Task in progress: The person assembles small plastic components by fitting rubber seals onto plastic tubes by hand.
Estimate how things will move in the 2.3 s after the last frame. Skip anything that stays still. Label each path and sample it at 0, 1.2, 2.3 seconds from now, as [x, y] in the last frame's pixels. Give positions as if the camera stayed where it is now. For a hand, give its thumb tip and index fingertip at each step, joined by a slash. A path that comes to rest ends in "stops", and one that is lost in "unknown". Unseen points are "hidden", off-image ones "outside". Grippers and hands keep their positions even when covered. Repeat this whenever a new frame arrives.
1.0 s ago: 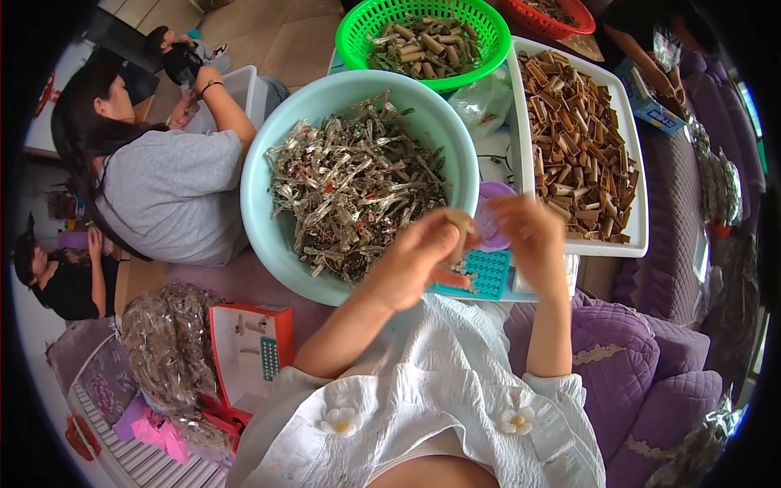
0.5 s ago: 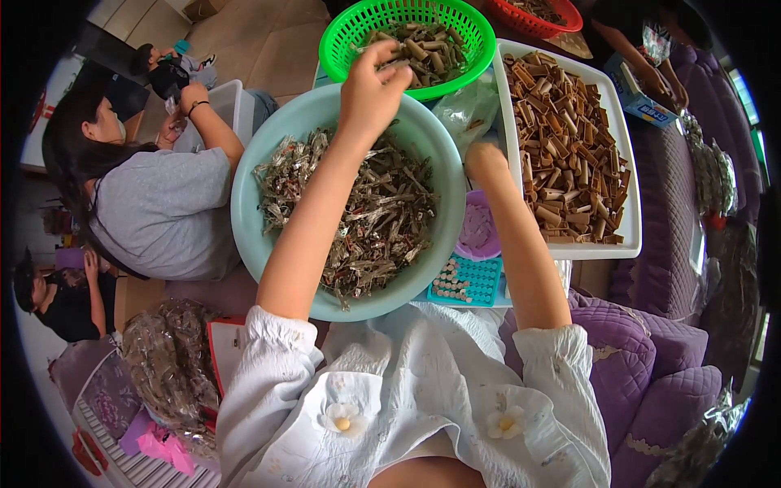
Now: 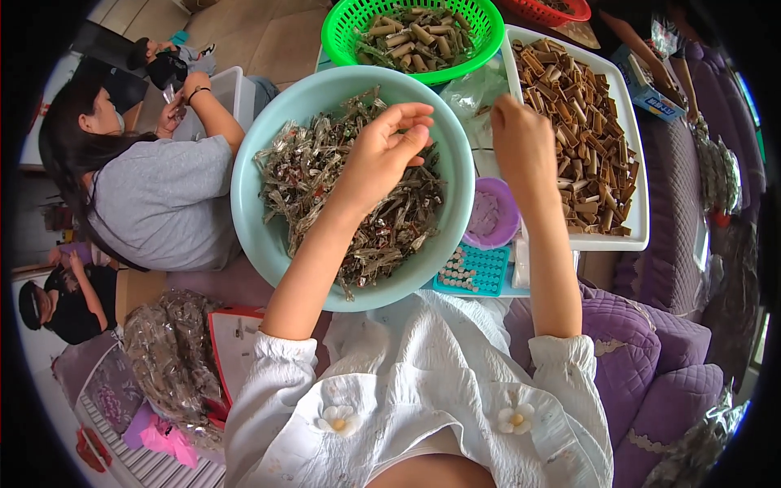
small clear plastic sleeve: hidden [401, 197] [414, 206]
left hand: [427, 127]/[430, 111] [399, 196]/[402, 179] [415, 214]/[405, 202]
right hand: [497, 117]/[500, 119] [608, 163]/[616, 157] [445, 214]/[423, 224]

